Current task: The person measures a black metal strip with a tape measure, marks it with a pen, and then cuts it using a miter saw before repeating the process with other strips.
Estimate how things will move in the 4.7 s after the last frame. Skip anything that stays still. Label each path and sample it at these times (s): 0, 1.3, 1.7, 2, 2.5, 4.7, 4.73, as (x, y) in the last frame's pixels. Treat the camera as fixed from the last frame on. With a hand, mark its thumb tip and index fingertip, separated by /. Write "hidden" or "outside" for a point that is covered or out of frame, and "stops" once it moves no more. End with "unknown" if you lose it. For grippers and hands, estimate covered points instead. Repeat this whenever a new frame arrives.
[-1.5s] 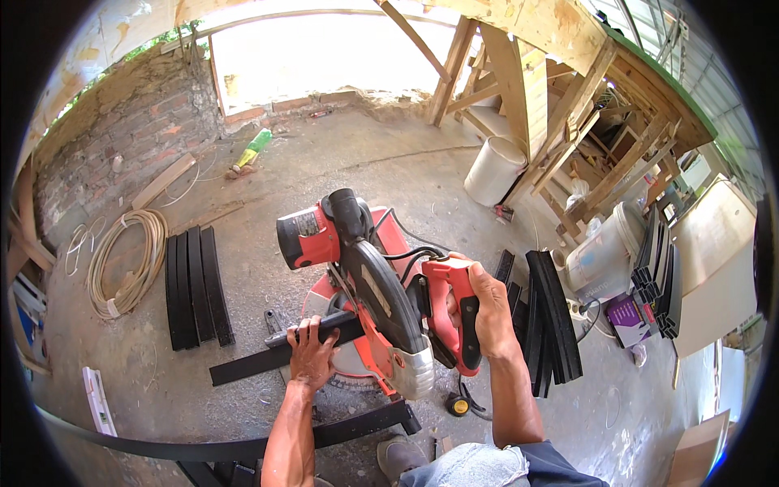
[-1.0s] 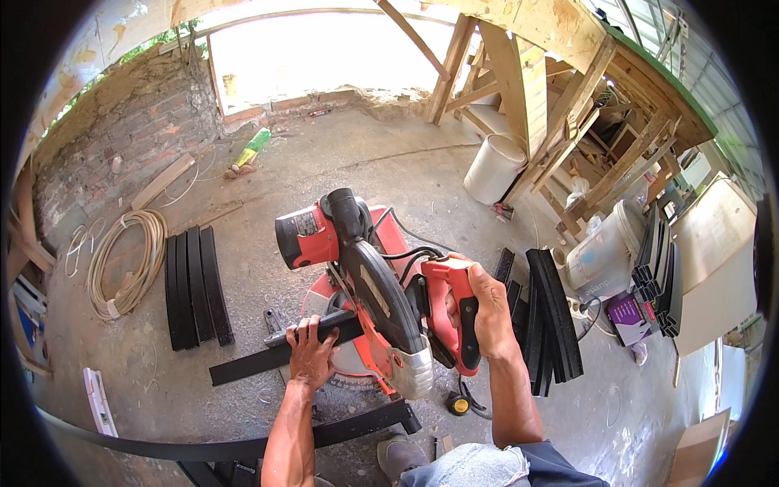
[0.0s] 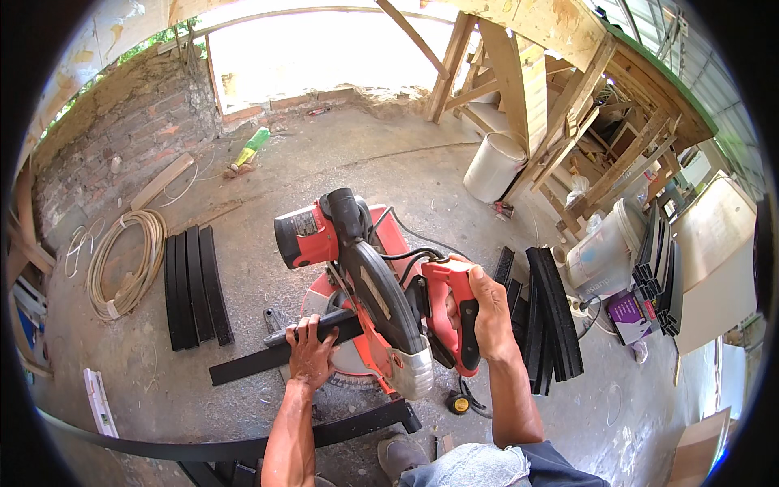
right hand: (478, 265)/(449, 262) (479, 269)/(449, 264) (480, 276)/(450, 268) (478, 280)/(451, 270) (479, 284)/(452, 273) (480, 314)/(455, 292) (481, 311)/(455, 290)

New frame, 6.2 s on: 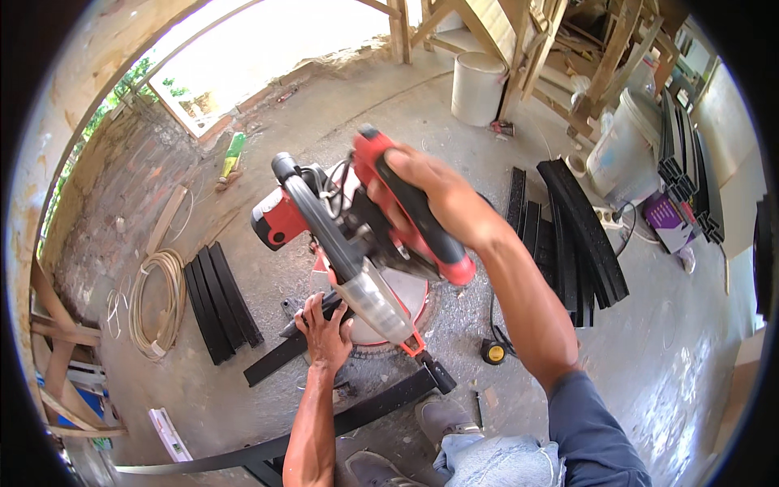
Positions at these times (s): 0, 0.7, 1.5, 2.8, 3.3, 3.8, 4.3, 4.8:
short black metal strip: (298, 345) (301, 337) (136, 394) (123, 448) (120, 458) (123, 422) (125, 386) (137, 431)
red and black miter saw: (359, 250) (355, 229) (325, 234) stops
black and yellow tape measure: (493, 352) (493, 352) (493, 343) (245, 370) (272, 367) (215, 353) (119, 407) (258, 327)
left hand: (349, 325)/(343, 306) (259, 361)/(267, 372) (89, 406)/(105, 379) (97, 464)/(99, 438) (101, 469)/(103, 447) (90, 409)/(101, 405) (130, 377)/(130, 371) (100, 406)/(109, 403)
right hand: (395, 152)/(380, 171) (385, 119)/(373, 125) (489, 356)/(492, 329) (253, 369)/(255, 362) (274, 369)/(279, 361) (227, 357)/(221, 312) (166, 398)/(111, 345) (276, 325)/(258, 307)

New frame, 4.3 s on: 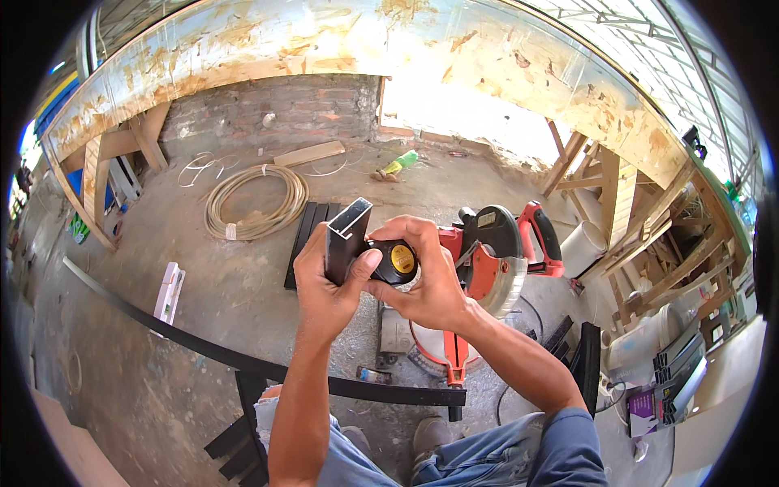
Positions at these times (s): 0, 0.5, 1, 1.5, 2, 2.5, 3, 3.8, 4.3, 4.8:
short black metal strip: (344, 247) (264, 276) (273, 271) (266, 282) (249, 285) (248, 281) (248, 280) (251, 279) (276, 286) (289, 284)
black and yellow tape measure: (396, 261) (418, 294) (384, 301) (403, 290) (443, 284) (449, 286) (447, 285) (447, 285) (523, 283) (502, 416)
left hand: (376, 250)/(360, 243) (252, 227)/(254, 233) (208, 244)/(250, 230) (151, 265)/(194, 242) (122, 278)/(151, 260) (123, 275)/(151, 258) (124, 274)/(152, 261) (125, 273)/(156, 258) (144, 257)/(183, 243) (177, 248)/(211, 243)
right hand: (369, 282)/(392, 222) (412, 300)/(407, 282) (386, 303)/(378, 288) (391, 300)/(384, 275) (410, 290)/(405, 260) (411, 290)/(408, 259) (410, 288)/(408, 260) (411, 290)/(409, 261) (485, 287)/(489, 257) (490, 419)/(509, 405)

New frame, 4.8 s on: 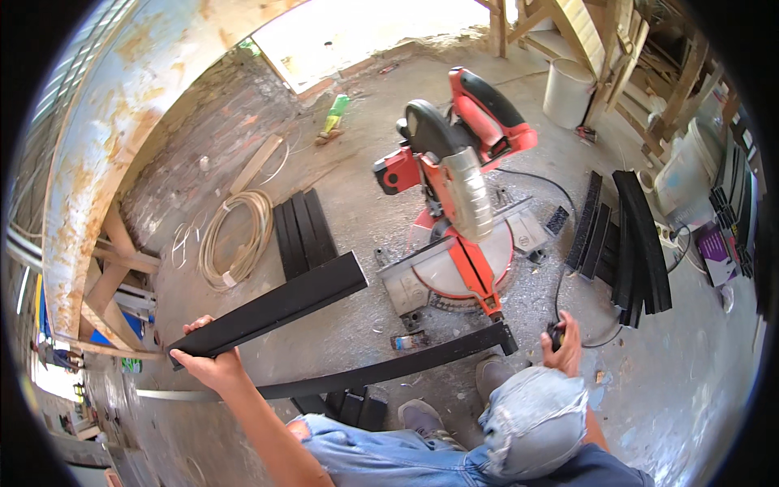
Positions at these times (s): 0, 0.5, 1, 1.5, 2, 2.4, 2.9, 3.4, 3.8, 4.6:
short black metal strip: (270, 310) (369, 305) (390, 289) (393, 286) (399, 281) (388, 288) (397, 282) stops
red and black miter saw: (456, 195) (456, 195) (456, 195) (456, 195) (456, 195) (456, 195) (456, 195) (463, 209) (479, 220) (484, 219)
black and yellow tape measure: (556, 334) hidden hidden hidden hidden hidden (549, 348) stops
left hand: (169, 348)/(186, 327) (289, 325)/(314, 311) (312, 315)/(338, 299) (315, 311)/(342, 294) (365, 276)/(342, 272) (433, 281)/(430, 262) (446, 275)/(440, 262) (442, 277)/(436, 264) (448, 276)/(442, 263) (450, 274)/(445, 263)
right hand: (547, 337)/(563, 313) (511, 314)/(518, 305) (458, 273)/(461, 262) (457, 269)/(460, 259) (457, 270)/(460, 260) (460, 268)/(464, 259) (485, 42)/(492, 38) (502, 146)/(512, 101) (539, 221)/(560, 176) (545, 219)/(565, 181)

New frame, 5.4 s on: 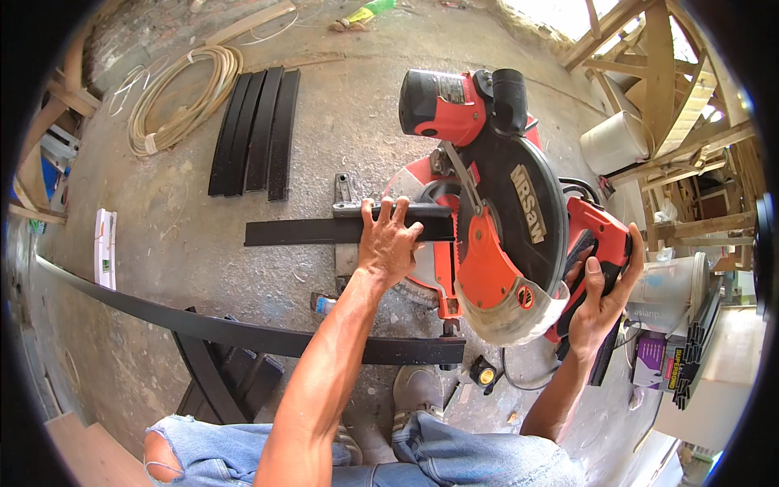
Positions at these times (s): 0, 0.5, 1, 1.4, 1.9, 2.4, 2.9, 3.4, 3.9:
left hand: (419, 247)/(417, 233) (419, 247)/(417, 230) (419, 247)/(416, 229) (420, 247)/(418, 229) (406, 244)/(416, 227) stops
right hand: (596, 258)/(632, 227) (595, 255)/(632, 225) (595, 257)/(632, 225) (595, 259)/(632, 226) (608, 257)/(630, 228) (645, 218)/(617, 192) (642, 208)/(610, 183) (638, 220)/(609, 195) (638, 221)/(609, 195)

